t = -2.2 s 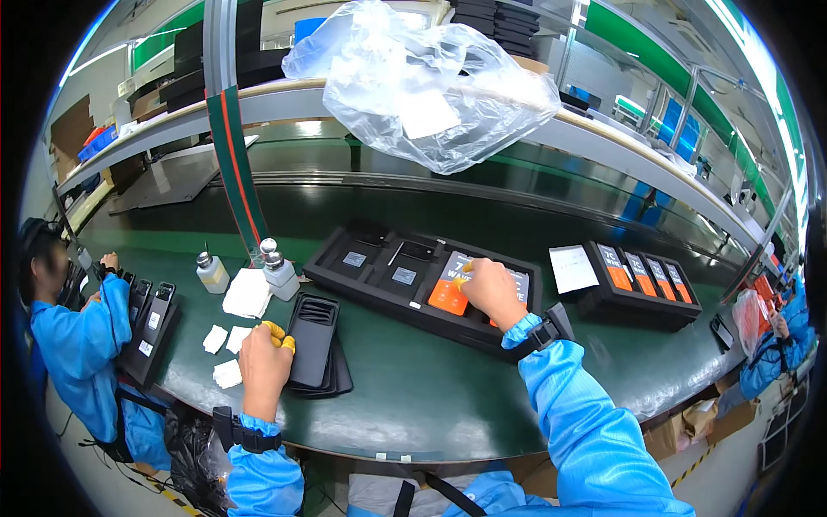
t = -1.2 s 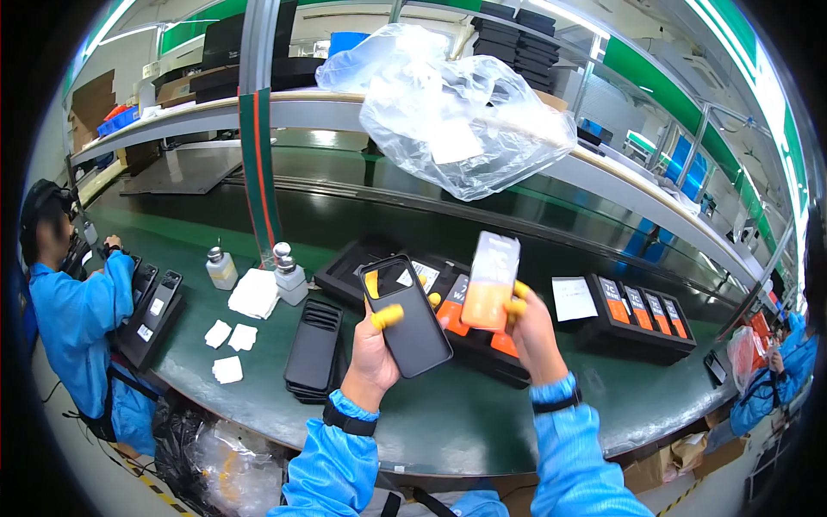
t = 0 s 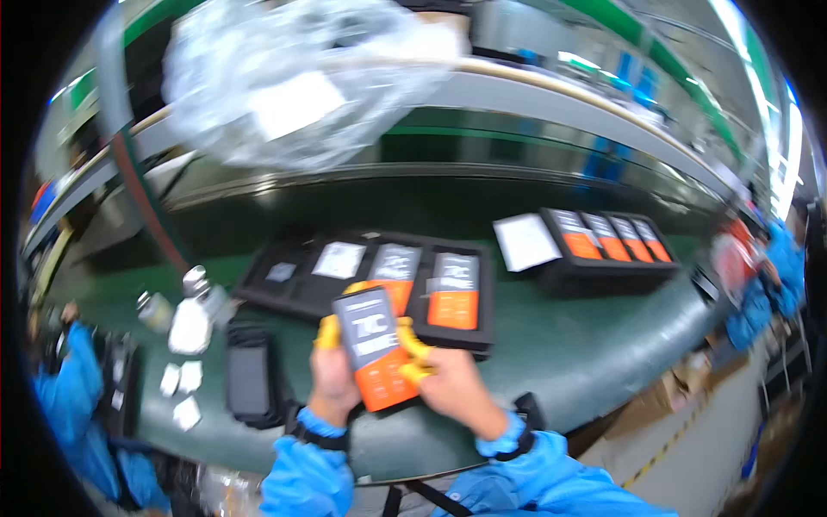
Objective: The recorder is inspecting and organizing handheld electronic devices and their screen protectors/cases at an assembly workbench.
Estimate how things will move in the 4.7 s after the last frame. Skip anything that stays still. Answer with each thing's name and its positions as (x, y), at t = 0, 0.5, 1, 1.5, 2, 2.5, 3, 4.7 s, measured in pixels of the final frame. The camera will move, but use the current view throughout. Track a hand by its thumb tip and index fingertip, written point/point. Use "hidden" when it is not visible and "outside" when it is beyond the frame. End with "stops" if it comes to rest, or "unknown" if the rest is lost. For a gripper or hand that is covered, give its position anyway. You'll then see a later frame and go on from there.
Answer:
phone with orange-grey screen film: (375, 349) (335, 346) (385, 309) (367, 310) (408, 309) (361, 287) (325, 259) (309, 279)
phone with orange-grey screen film: (283, 266) (283, 266) (283, 266) (283, 266) (283, 266) (283, 266) (283, 266) (377, 351)
black phone case: (249, 370) (249, 370) (249, 370) (249, 370) (249, 370) (249, 370) (249, 370) (315, 352)
left hand: (322, 317)/(363, 300) (300, 321)/(329, 302) (373, 354)/(363, 325) (362, 359)/(351, 326) (390, 358)/(389, 341) (362, 332)/(363, 322) (305, 413)/(295, 397) (263, 332)/(300, 297)
right hand: (399, 368)/(398, 357) (375, 362)/(383, 343) (416, 359)/(418, 349) (396, 380)/(407, 378) (423, 357)/(425, 334) (385, 325)/(389, 310) (331, 277)/(344, 272) (407, 361)/(404, 320)

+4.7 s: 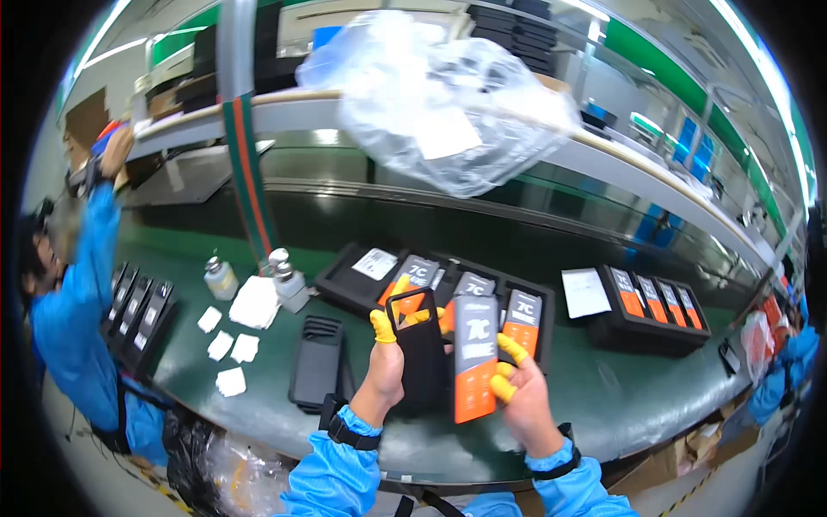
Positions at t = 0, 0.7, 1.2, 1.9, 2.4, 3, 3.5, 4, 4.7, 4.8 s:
phone with orange-grey screen film: (411, 280) (411, 280) (411, 280) (411, 280) (411, 280) (411, 280) (411, 280) (411, 280) (636, 284) (646, 297)
phone with orange-grey screen film: (474, 358) (445, 362) (464, 357) (441, 379) (488, 315) (474, 323) (366, 262) (371, 263) (597, 283) (614, 294)
phone with orange-grey screen film: (470, 295) (470, 295) (470, 295) (470, 295) (470, 295) (470, 295) (470, 295) (470, 295) (667, 285) (670, 299)
black foam tray: (441, 292) (441, 292) (441, 292) (441, 292) (441, 292) (441, 292) (441, 292) (449, 292) (637, 294) (646, 303)
black phone case: (419, 346) (437, 366) hidden hidden hidden hidden hidden hidden hidden hidden
left hand: (380, 315)/(416, 295) (404, 317)/(450, 308) (422, 320)/(450, 307) (422, 315)/(442, 314) (455, 368)/(456, 351) (449, 367)/(443, 352) (397, 339)/(393, 324) (413, 339)/(418, 331) (401, 347)/(404, 336) (398, 350)/(399, 339)
right hand: (497, 373)/(499, 338) (460, 385)/(458, 376) (460, 373)/(480, 347) (447, 391)/(440, 402) (482, 362)/(481, 355) (485, 346)/(493, 335) (380, 266)/(394, 272) (480, 345)/(478, 326) (693, 317)/(692, 300) (689, 328)/(690, 313)

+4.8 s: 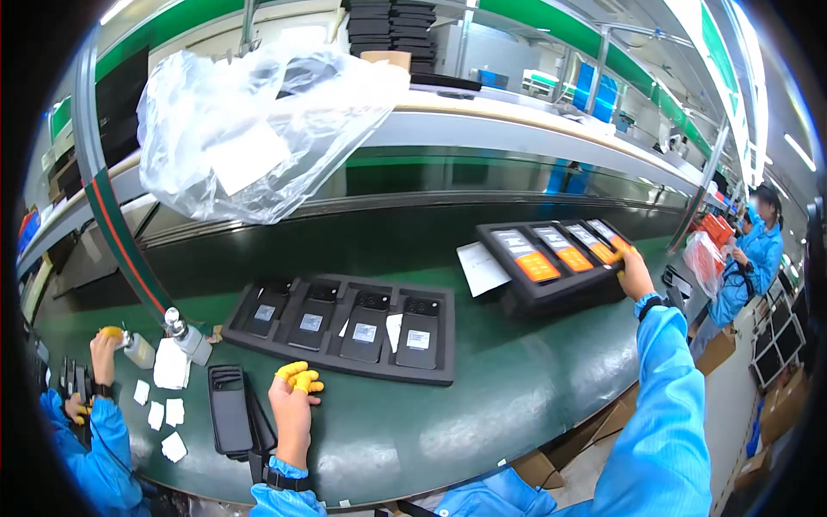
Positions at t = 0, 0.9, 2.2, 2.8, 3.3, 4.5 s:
phone with orange-grey screen film: (417, 333) (424, 327) (338, 374) (338, 379) (329, 376) (395, 333)
black phone case: (230, 408) (209, 362) (341, 376) (343, 382) (335, 378) hidden
left hand: (303, 377)/(303, 365) (195, 372)/(179, 358) (281, 338)/(325, 314) (286, 342)/(335, 320) (285, 346)/(332, 328) (349, 374)/(344, 348)
right hand: (622, 268)/(618, 252) (406, 331)/(427, 310) (374, 385)/(365, 346) (367, 383)/(372, 352) (367, 390)/(367, 381) (422, 338)/(423, 325)

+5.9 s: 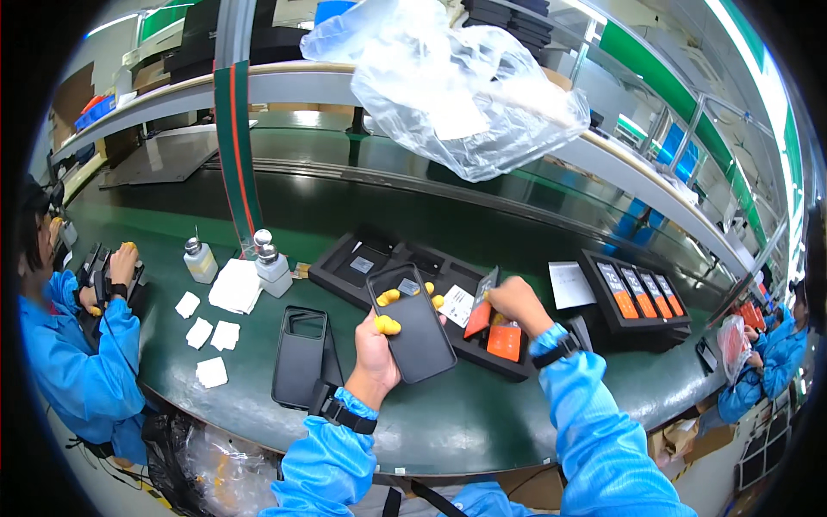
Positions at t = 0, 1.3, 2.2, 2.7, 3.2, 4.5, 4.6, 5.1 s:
phone with orange-grey screen film: (482, 302) (440, 344) (455, 324) (474, 306) (451, 308) (461, 314) stops
black phone case: (411, 323) (427, 350) hidden hidden hidden hidden hidden hidden
left hand: (392, 320)/(410, 285) (386, 308)/(431, 298) (409, 315)/(431, 311) (434, 357)/(437, 337) (404, 336)/(404, 320) (424, 337)/(423, 326) stops
right hand: (486, 294)/(491, 304) (448, 362)/(455, 331) (459, 363)/(454, 357) (464, 355)/(460, 343) (437, 347)/(443, 340) (430, 345)/(440, 336) stops

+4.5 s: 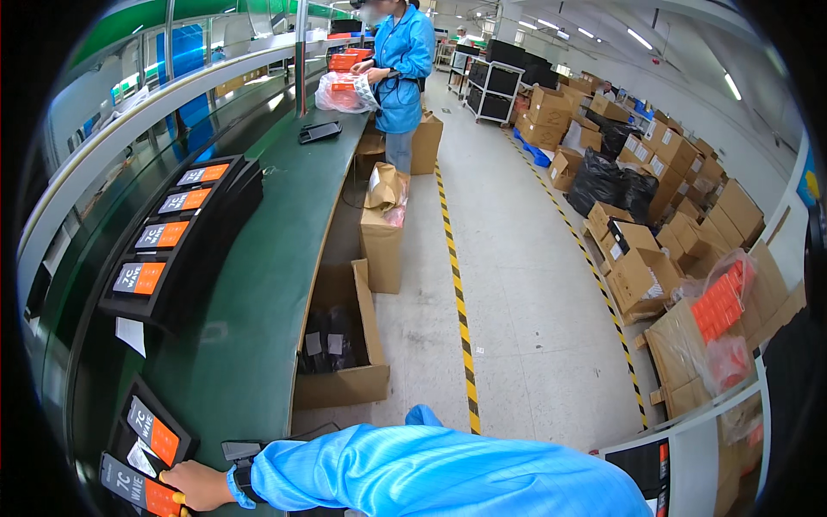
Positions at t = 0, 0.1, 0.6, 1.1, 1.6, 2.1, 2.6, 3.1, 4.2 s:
black foam tray: (140, 450) (140, 450) (140, 450) (140, 450) (140, 450) (140, 450) (140, 450) (140, 450) (169, 465)
phone with orange-grey screen film: (152, 430) (152, 430) (152, 430) (152, 430) (152, 430) (152, 430) (152, 430) (152, 430) (160, 392)
phone with orange-grey screen film: (141, 487) (140, 488) (140, 487) (140, 488) (141, 493) (141, 494) (142, 500) (130, 505) (160, 440)
left hand: (171, 513)/(164, 505) (170, 513)/(163, 505) (170, 512)/(162, 504) (171, 514)/(163, 506) (173, 515)/(164, 508) (171, 515)/(163, 507) outside outside (193, 463)/(186, 472)
right hand: (182, 497)/(173, 483) (182, 497)/(173, 483) (182, 498)/(170, 481) (182, 498)/(172, 483) (187, 500)/(175, 487) (186, 502)/(179, 491) (184, 512)/(180, 502) outside/(186, 511) (166, 405)/(152, 373)

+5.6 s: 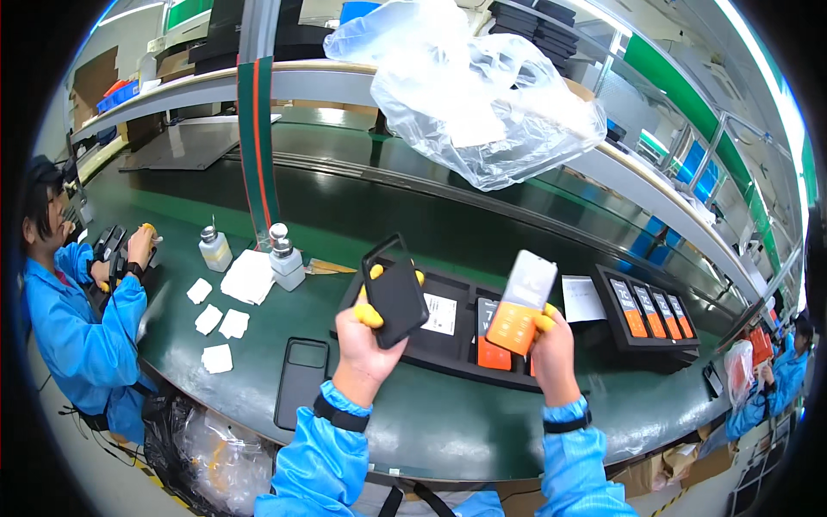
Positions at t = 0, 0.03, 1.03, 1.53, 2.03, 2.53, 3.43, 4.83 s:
phone with orange-grey screen film: (522, 302) (528, 306) (454, 362) (442, 353) (498, 314) (494, 324) (445, 313) (428, 312)
phone with orange-grey screen film: (388, 301) (388, 301) (388, 301) (388, 301) (388, 301) (388, 301) (388, 301) (459, 292)
black phone case: (394, 291) (399, 294) (447, 367) (439, 357) hidden hidden hidden hidden
black phone case: (301, 384) (301, 384) (301, 384) (301, 384) (301, 384) (301, 384) (301, 384) (371, 315)
left hand: (375, 306)/(391, 262) (382, 311)/(395, 265) (416, 308)/(463, 301) (401, 303)/(449, 295) (471, 358)/(474, 342) (465, 372)/(471, 356) (293, 366)/(276, 348) (330, 272)/(357, 251)
right hand: (533, 313)/(522, 302) (540, 317)/(529, 304) (470, 384)/(475, 362) (470, 395)/(464, 386) (502, 363)/(507, 347) (514, 363)/(506, 352) (462, 327)/(475, 308) (471, 322)/(474, 289)

